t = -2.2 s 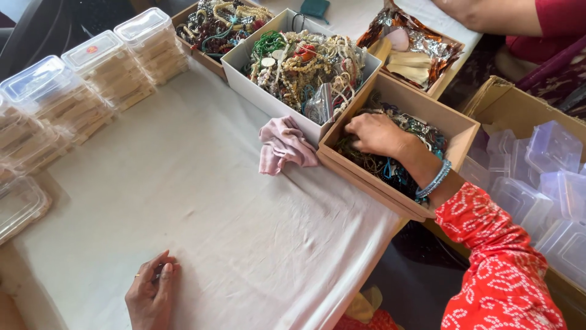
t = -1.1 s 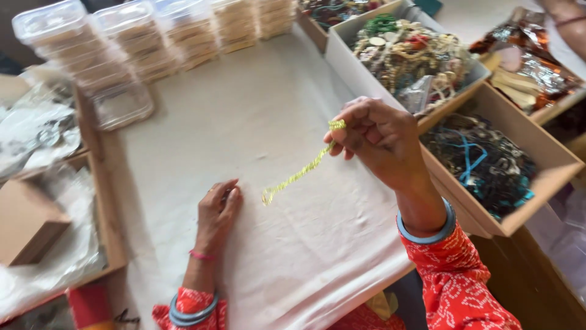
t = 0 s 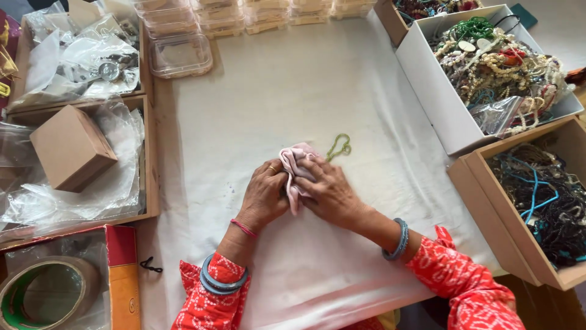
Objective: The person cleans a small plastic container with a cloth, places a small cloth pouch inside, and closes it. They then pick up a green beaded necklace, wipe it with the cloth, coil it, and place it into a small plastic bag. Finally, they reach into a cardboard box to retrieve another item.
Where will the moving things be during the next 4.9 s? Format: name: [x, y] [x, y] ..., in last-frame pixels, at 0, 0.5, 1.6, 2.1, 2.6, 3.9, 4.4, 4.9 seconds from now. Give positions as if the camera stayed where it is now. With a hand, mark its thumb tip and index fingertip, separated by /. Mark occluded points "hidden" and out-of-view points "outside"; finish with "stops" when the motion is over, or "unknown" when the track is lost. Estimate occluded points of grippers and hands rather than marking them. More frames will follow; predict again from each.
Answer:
green beaded necklace: [339, 147] [320, 166] [328, 159] [326, 160] [318, 165] [327, 163] [315, 146] [336, 152]
pink cloth: [299, 170] [358, 122] [376, 113] [381, 108] [350, 137] [384, 116] [301, 167] [291, 169]
left hand: [299, 193]/[289, 182] [292, 191]/[283, 188] [288, 166]/[288, 165] [290, 180]/[285, 176] [296, 190]/[285, 192] [295, 170]/[290, 160] [284, 188]/[279, 180] [285, 189]/[280, 182]
right hand: [301, 197]/[293, 178] [354, 138]/[363, 129] [376, 132]/[383, 121] [385, 127]/[388, 103] [352, 148]/[353, 134] [391, 131]/[393, 117] [323, 185]/[317, 174] [309, 196]/[291, 182]

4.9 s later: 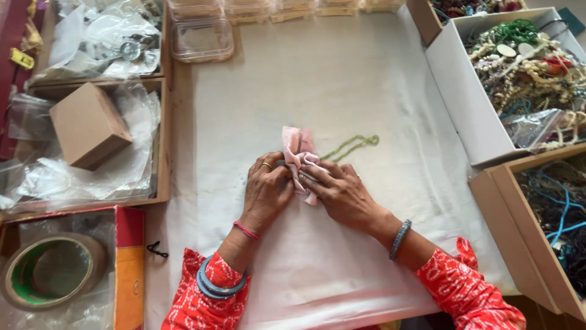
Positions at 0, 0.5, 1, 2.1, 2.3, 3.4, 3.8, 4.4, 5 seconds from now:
green beaded necklace: [348, 147] [324, 161] [320, 161] [340, 156] [339, 157] [342, 148] [339, 136] [320, 184] [318, 188]
pink cloth: [300, 161] [370, 122] [350, 130] [395, 113] [393, 115] [392, 112] [322, 167] [325, 159] [321, 164]
left hand: [293, 181]/[289, 174] [292, 181]/[286, 171] [291, 181]/[287, 180] [298, 182]/[292, 179] [294, 175]/[293, 174] [336, 196]/[345, 171] [319, 220]/[317, 209] [306, 207]/[304, 203] [305, 206]/[301, 203]
right hand: [318, 190]/[300, 175] [376, 139]/[383, 124] [357, 148]/[370, 134] [410, 132]/[406, 114] [406, 133]/[401, 117] [405, 128]/[402, 115] [345, 171]/[334, 167] [341, 164]/[331, 156] [341, 169]/[333, 163]

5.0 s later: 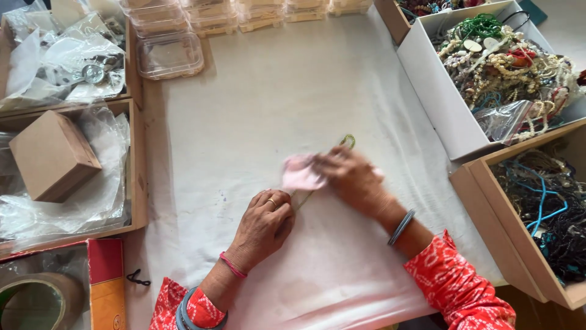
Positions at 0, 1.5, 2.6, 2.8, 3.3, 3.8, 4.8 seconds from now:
green beaded necklace: [303, 198] [324, 177] [278, 204] [267, 211] [322, 155] [315, 153] [314, 162]
pink cloth: [305, 172] [380, 127] [336, 112] [300, 117] [446, 249] [373, 180] [347, 111]
left hand: [291, 217]/[288, 214] [290, 215]/[286, 211] [319, 202]/[325, 191] [295, 224]/[302, 220] [316, 155]/[314, 152] [288, 202]/[288, 189] [293, 199]/[289, 197]
right hand: [326, 176]/[318, 170] [391, 132]/[383, 120] [358, 126]/[347, 115] [321, 126]/[306, 117] [468, 270]/[452, 248] [394, 199]/[389, 180] [359, 132]/[357, 118]

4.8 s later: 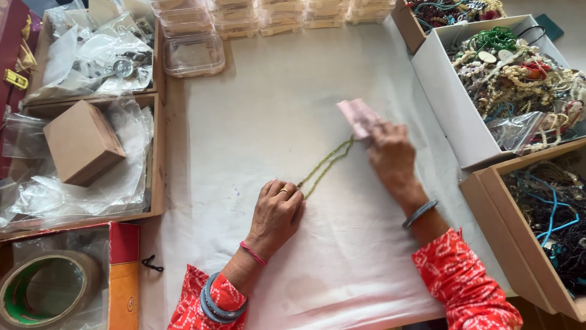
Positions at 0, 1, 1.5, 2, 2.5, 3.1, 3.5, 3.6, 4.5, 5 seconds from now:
green beaded necklace: [326, 166] [345, 158] [363, 146] [336, 159] [354, 141] [350, 143] [332, 167] [331, 168] [375, 108] [322, 181]
pink cloth: [360, 118] [383, 137] [384, 139] [385, 142] [309, 171] [302, 176] [390, 147] [391, 148] [391, 139] [338, 144]
left hand: [303, 200]/[300, 198] [335, 194]/[328, 178] [361, 134]/[356, 134] [292, 194]/[292, 183] [309, 204]/[309, 189] [303, 200]/[305, 196] [297, 194]/[295, 193] [294, 186]/[291, 182] [376, 107]/[379, 98] [300, 197]/[305, 194]
right hand: [371, 140]/[369, 125] [392, 134]/[384, 125] [393, 134]/[384, 130] [399, 134]/[390, 126] [323, 181]/[308, 172] [325, 187]/[307, 177] [397, 137]/[393, 128] [405, 133]/[399, 127] [379, 156]/[384, 140] [338, 170]/[332, 156]

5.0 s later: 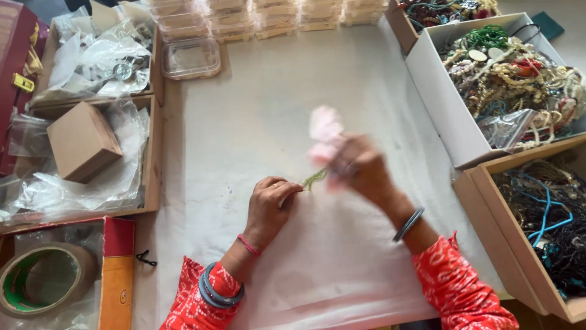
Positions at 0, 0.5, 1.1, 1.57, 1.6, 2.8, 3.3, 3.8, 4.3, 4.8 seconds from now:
green beaded necklace: [316, 178] [330, 160] [334, 162] [319, 174] [323, 170] [313, 184] [310, 185] [294, 181] [308, 191] [302, 185]
pink cloth: [327, 139] [371, 133] [382, 132] [336, 163] [346, 158] [414, 138] stops
left hand: [294, 194]/[298, 190] [294, 196]/[295, 194] [293, 195]/[296, 190] [297, 194]/[296, 191] [297, 194]/[296, 191] [292, 183]/[301, 175] [283, 180]/[292, 183] [259, 168]/[274, 155] [300, 190]/[309, 192] [277, 175]/[286, 178]
right hand: [331, 167]/[324, 152] [373, 141]/[377, 128] [381, 142]/[385, 128] [341, 169]/[331, 152] [350, 158]/[343, 143] [320, 174]/[320, 167] [326, 172]/[326, 165] [317, 188]/[319, 184] [311, 185]/[309, 179] [322, 171]/[322, 166]

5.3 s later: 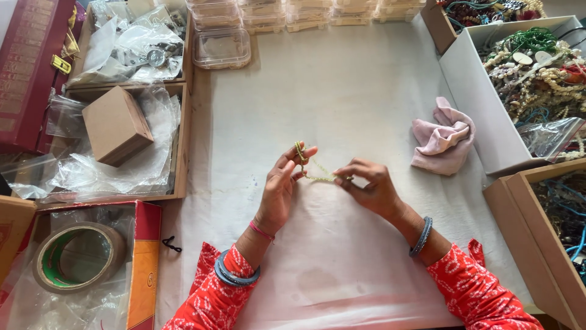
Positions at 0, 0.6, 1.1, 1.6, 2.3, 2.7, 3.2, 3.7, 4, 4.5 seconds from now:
green beaded necklace: [317, 172] [327, 181] [312, 160] [324, 183] [325, 173] [324, 179] [336, 164] [331, 167] [332, 179] [327, 175]
left hand: [288, 162]/[302, 143] [325, 187]/[329, 183] [292, 161]/[310, 147] [333, 194]/[328, 177] [319, 182]/[327, 173] [318, 178]/[326, 177] [300, 166]/[302, 165] [316, 176]/[324, 182] [308, 170]/[321, 177] [303, 169]/[318, 159]
right hand: [337, 181]/[335, 174] [334, 177]/[332, 168] [339, 174]/[338, 169] [333, 181]/[329, 173] [330, 183]/[324, 158] [333, 177]/[332, 173] [380, 154]/[380, 153] [352, 179]/[337, 150] [336, 180]/[333, 172] [330, 184]/[329, 177]

